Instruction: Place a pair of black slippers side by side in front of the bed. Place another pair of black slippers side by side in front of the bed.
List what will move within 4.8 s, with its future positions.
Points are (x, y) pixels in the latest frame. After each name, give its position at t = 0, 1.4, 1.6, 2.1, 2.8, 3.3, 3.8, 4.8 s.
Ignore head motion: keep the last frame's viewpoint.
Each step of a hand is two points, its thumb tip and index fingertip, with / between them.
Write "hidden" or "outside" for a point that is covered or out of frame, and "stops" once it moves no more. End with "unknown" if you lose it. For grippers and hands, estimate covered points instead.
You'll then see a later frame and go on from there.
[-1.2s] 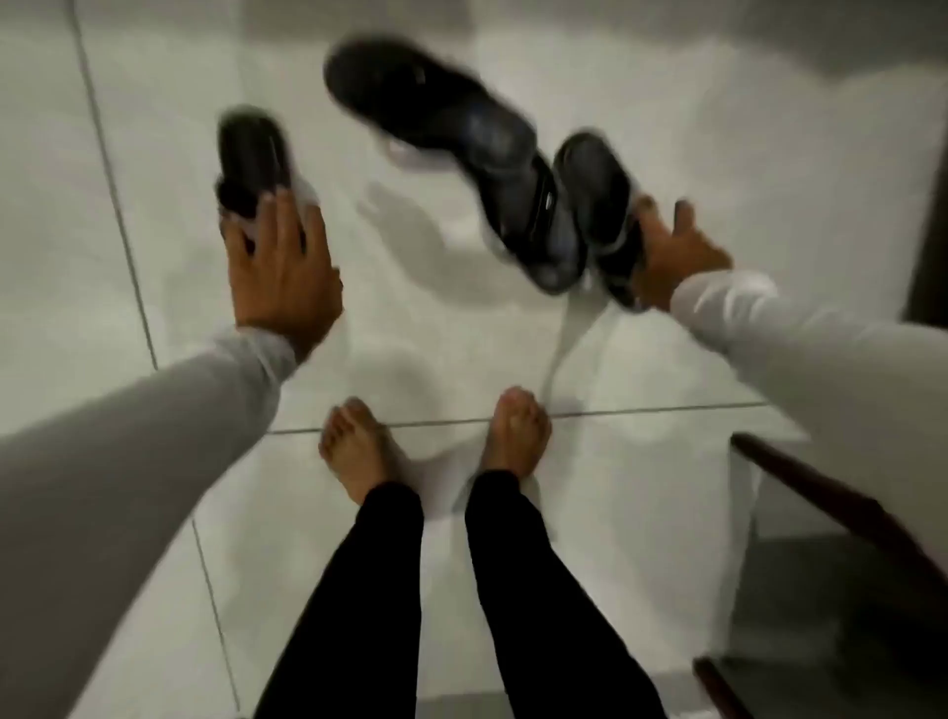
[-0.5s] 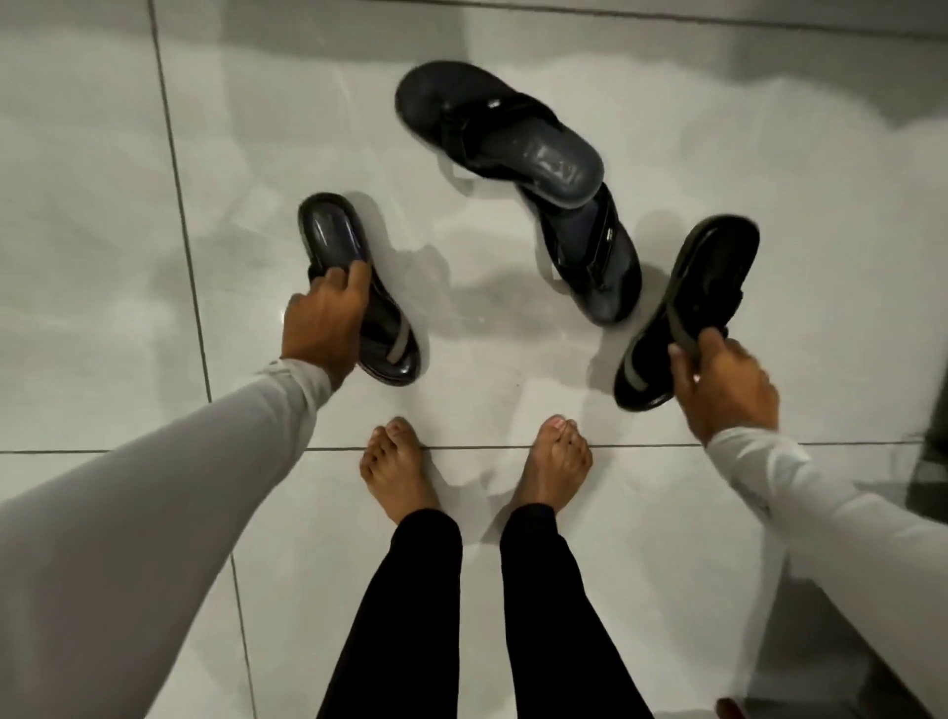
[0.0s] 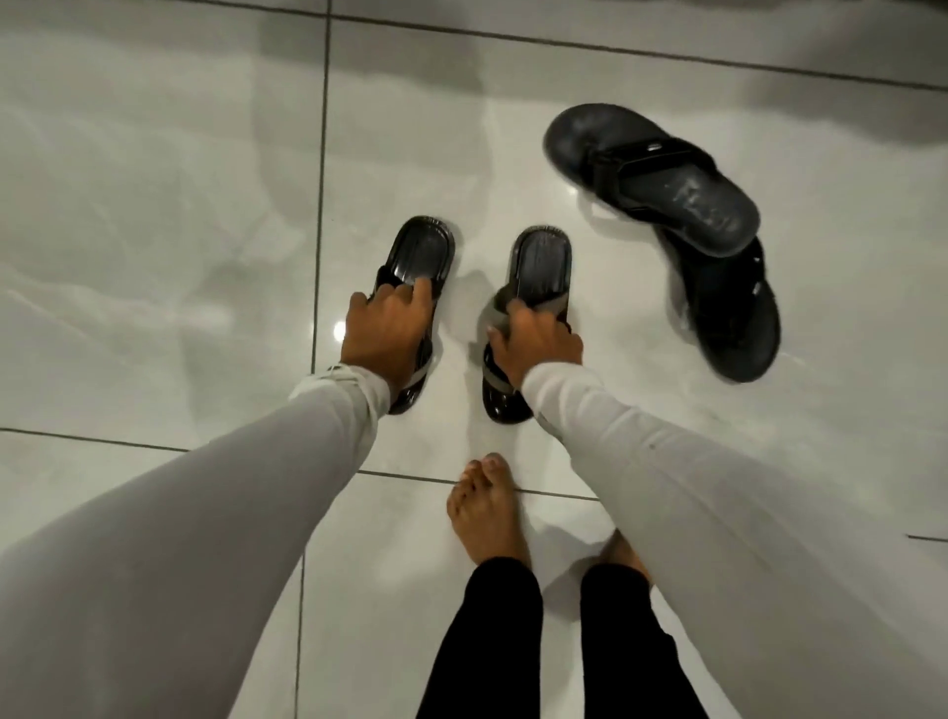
black slipper with grey straps: (409, 311) (375, 306) stops
black slipper with grey straps: (527, 323) (448, 308) stops
black flip-flop slipper: (652, 178) (652, 178) (656, 178) (637, 188) (647, 281) (670, 305) (815, 287) (906, 228)
black flip-flop slipper: (723, 293) (723, 293) (726, 286) (721, 300) (725, 315) (763, 314) (912, 295) outside
left hand: (402, 325)/(415, 277) (586, 202)/(576, 173) (628, 191)/(652, 173) (651, 248)/(620, 232) (669, 354)/(656, 329) (688, 354)/(682, 309) (855, 335)/(838, 286) (944, 269)/outside
right hand: (494, 328)/(512, 316) (691, 347)/(711, 325) (738, 350)/(745, 312) (710, 360)/(731, 340) (723, 379)/(747, 329) (726, 394)/(756, 333) (879, 360)/(914, 297) outside

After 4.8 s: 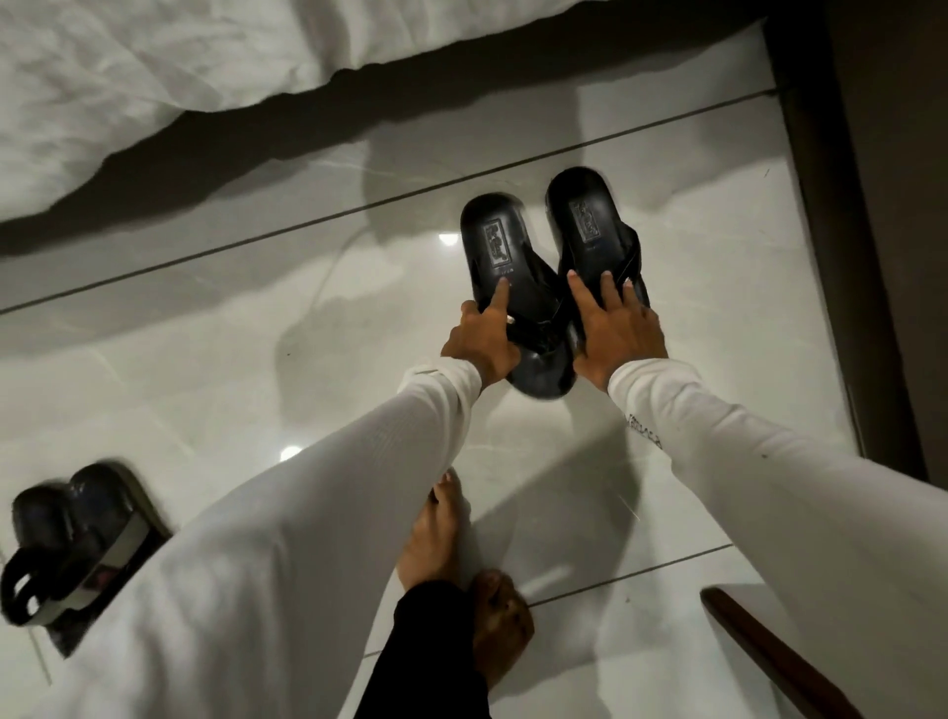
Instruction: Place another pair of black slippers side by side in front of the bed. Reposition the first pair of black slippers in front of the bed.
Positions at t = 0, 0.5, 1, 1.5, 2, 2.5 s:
black slipper with grey straps: (47, 571) (47, 571) (47, 571) (56, 580) (56, 538) (14, 423)
black slipper with grey straps: (121, 534) (121, 534) (121, 534) (123, 556) (130, 510) (81, 403)
left hand: (510, 349)/(502, 280) (339, 493)/(289, 397) (100, 689)/(41, 615) (63, 639)/(1, 582) (64, 560)/(31, 523) (17, 441)/outside
right hand: (577, 348)/(579, 273) (427, 443)/(410, 330) (196, 635)/(162, 544) (99, 642)/(127, 546) (66, 581)/(115, 504) (14, 459)/(55, 396)

